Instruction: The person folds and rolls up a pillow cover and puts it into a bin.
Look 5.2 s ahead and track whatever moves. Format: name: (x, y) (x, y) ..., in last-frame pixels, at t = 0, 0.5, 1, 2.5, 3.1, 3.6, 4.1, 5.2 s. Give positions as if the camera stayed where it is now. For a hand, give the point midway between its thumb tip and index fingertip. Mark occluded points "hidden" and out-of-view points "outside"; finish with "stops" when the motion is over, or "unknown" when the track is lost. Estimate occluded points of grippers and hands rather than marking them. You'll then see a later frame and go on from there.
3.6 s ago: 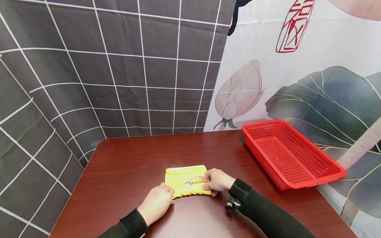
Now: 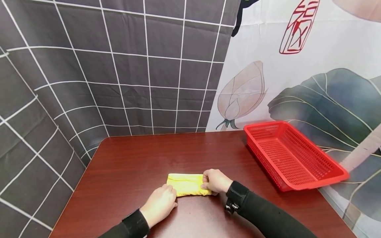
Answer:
left hand: (176, 200) (174, 196) (174, 193) (173, 187) (174, 194) (175, 192) (175, 193) (174, 189)

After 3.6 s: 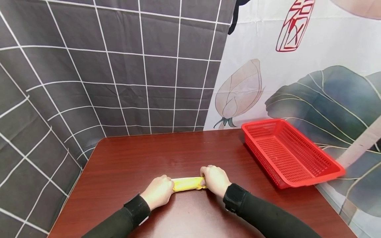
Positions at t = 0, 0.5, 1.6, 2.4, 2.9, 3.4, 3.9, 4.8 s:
yellow pillow cover: (188, 184) (186, 184) (185, 187) (186, 187) (187, 186) (186, 188) (184, 194) (234, 147)
left hand: (173, 192) (173, 193) (172, 189) (173, 191) (174, 190) (177, 192) (181, 196) (140, 191)
right hand: (206, 185) (207, 184) (204, 187) (202, 191) (198, 189) (195, 190) (196, 196) (242, 148)

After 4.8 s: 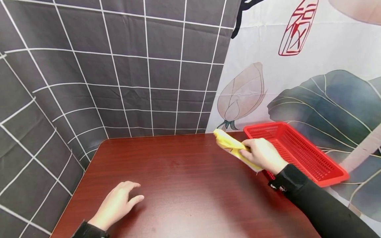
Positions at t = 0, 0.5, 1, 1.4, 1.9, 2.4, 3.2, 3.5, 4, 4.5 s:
yellow pillow cover: (237, 149) (272, 130) (294, 133) (296, 139) (290, 142) (288, 141) (286, 146) (281, 155) (271, 156) hidden
right hand: (245, 151) (280, 134) (304, 137) (306, 144) (300, 147) (299, 145) (294, 151) (290, 159) (279, 160) unknown

